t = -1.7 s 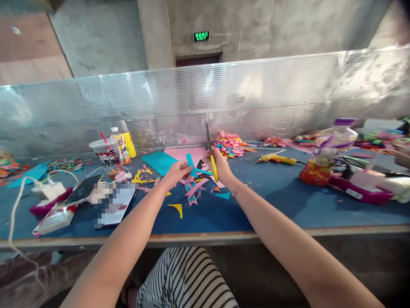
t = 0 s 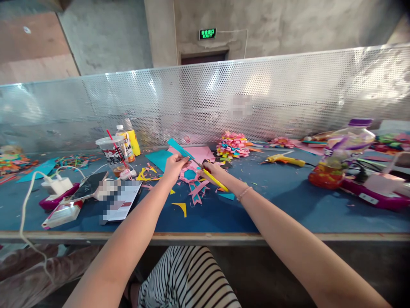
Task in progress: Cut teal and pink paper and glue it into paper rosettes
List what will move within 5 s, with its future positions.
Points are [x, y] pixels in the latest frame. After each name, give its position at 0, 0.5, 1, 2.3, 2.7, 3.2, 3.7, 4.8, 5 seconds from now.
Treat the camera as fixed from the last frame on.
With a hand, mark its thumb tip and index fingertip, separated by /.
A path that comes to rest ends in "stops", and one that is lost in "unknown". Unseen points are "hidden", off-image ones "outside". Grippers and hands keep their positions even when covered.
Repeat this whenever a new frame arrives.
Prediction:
teal paper strip: [180, 149] [180, 151] [181, 150] [185, 153] [185, 154] [187, 156] [187, 158] [189, 161] [190, 160]

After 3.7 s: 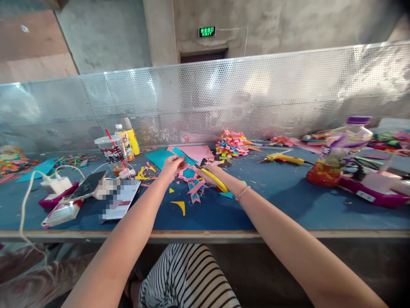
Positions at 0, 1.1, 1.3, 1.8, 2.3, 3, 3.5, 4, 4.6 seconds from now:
teal paper strip: [185, 157] [188, 159] [188, 159] [189, 159] [190, 160] [190, 161] [190, 161] [191, 163] [192, 164]
right hand: [193, 170]/[202, 177] [194, 171]/[204, 180] [194, 170]/[205, 179] [201, 176]/[206, 180] [202, 176]/[207, 180] [204, 176]/[204, 180] [201, 178]/[206, 183] [202, 178]/[207, 182] [199, 177]/[202, 180]

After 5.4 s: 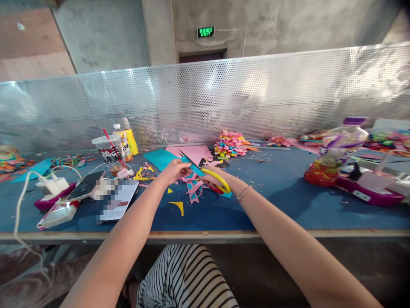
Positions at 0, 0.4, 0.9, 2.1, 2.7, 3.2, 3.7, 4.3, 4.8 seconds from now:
scissors with yellow and red handles: [201, 169] [200, 169] [199, 169] [207, 158] [208, 156] [199, 166] [196, 164] stops
teal paper strip: [193, 167] [194, 168] [196, 171] [199, 162] [192, 161] [174, 146] [172, 152] [173, 152] [175, 152]
left hand: [193, 164]/[189, 168] [193, 164]/[189, 168] [195, 167]/[191, 172] [198, 172]/[195, 173] [196, 169]/[193, 171] [180, 151]/[177, 156] [183, 152]/[182, 153] [183, 152]/[182, 152] [186, 153]/[186, 154]
right hand: [200, 179]/[203, 181] [200, 178]/[201, 179] [201, 176]/[202, 179] [197, 170]/[202, 163] [196, 164]/[202, 162] [194, 170]/[201, 172] [190, 166]/[194, 171] stops

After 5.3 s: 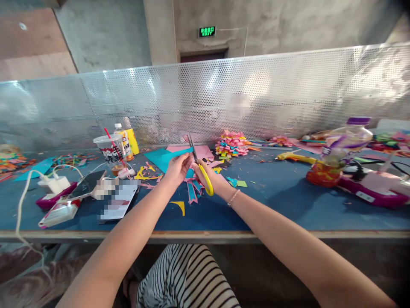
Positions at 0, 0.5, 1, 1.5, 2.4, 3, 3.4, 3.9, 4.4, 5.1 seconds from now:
scissors with yellow and red handles: [198, 163] [209, 157] [205, 160] [205, 159] [200, 166] [200, 166] [201, 167] [200, 171] [202, 166] [200, 166]
teal paper strip: [177, 152] [176, 149] [190, 158] [190, 158] [175, 144] [177, 144] [179, 146] [177, 148] [166, 146] [170, 148]
left hand: [188, 154]/[188, 154] [185, 153]/[183, 156] [194, 163]/[192, 169] [197, 165]/[193, 168] [184, 151]/[181, 156] [184, 152]/[181, 158] [175, 147]/[176, 148] [176, 148]/[176, 150] [165, 144]/[164, 148] [178, 150]/[173, 151]
right hand: [191, 165]/[195, 169] [202, 159]/[206, 163] [197, 168]/[200, 164] [199, 168]/[200, 164] [195, 170]/[202, 174] [194, 170]/[203, 177] [194, 172]/[202, 176] [195, 178]/[201, 178] [197, 170]/[202, 175] [194, 169]/[200, 173]

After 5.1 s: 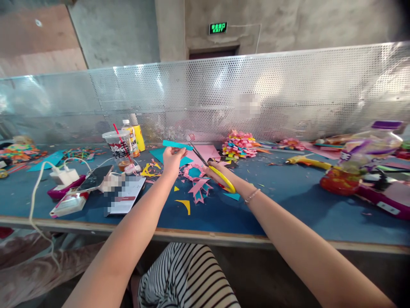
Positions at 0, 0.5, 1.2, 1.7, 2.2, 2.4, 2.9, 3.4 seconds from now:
scissors with yellow and red handles: [208, 165] [206, 166] [205, 166] [206, 166] [209, 164] [216, 158] [221, 157] [220, 156]
teal paper strip: [177, 145] [178, 146] [178, 145] [179, 146] [180, 148] [184, 150] [193, 154] [186, 151]
left hand: [185, 148]/[180, 149] [190, 149]/[186, 150] [190, 149]/[185, 150] [191, 150]/[186, 150] [186, 149]/[183, 151] [192, 153]/[188, 153] [202, 159]/[198, 160] [198, 152]/[195, 157]
right hand: [201, 168]/[207, 172] [200, 169]/[205, 173] [199, 170]/[205, 173] [199, 169]/[205, 174] [203, 168]/[207, 170] [204, 163]/[209, 163] [205, 161]/[212, 159] [204, 159]/[210, 160]

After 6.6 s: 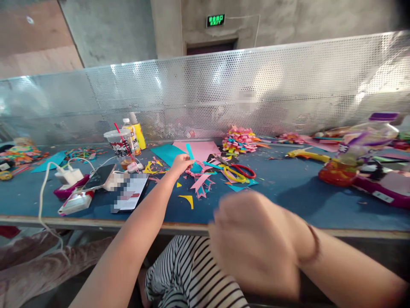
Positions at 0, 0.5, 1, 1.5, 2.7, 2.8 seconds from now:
teal paper strip: [190, 153] [193, 154] [204, 168] [206, 167] [208, 163] [206, 161]
pink notched paper strip: [201, 181] [200, 180] [199, 180] [199, 179] [204, 162] [203, 161]
left hand: [195, 160]/[191, 161] [196, 160]/[193, 162] [203, 173]/[200, 176] [199, 180]/[200, 177] [211, 166]/[209, 164] [210, 164]/[208, 164]
right hand: [204, 213]/[198, 214] [212, 178]/[202, 175] [203, 164]/[207, 165] [205, 165]/[210, 164] [205, 160]/[209, 155] [205, 160]/[209, 154]

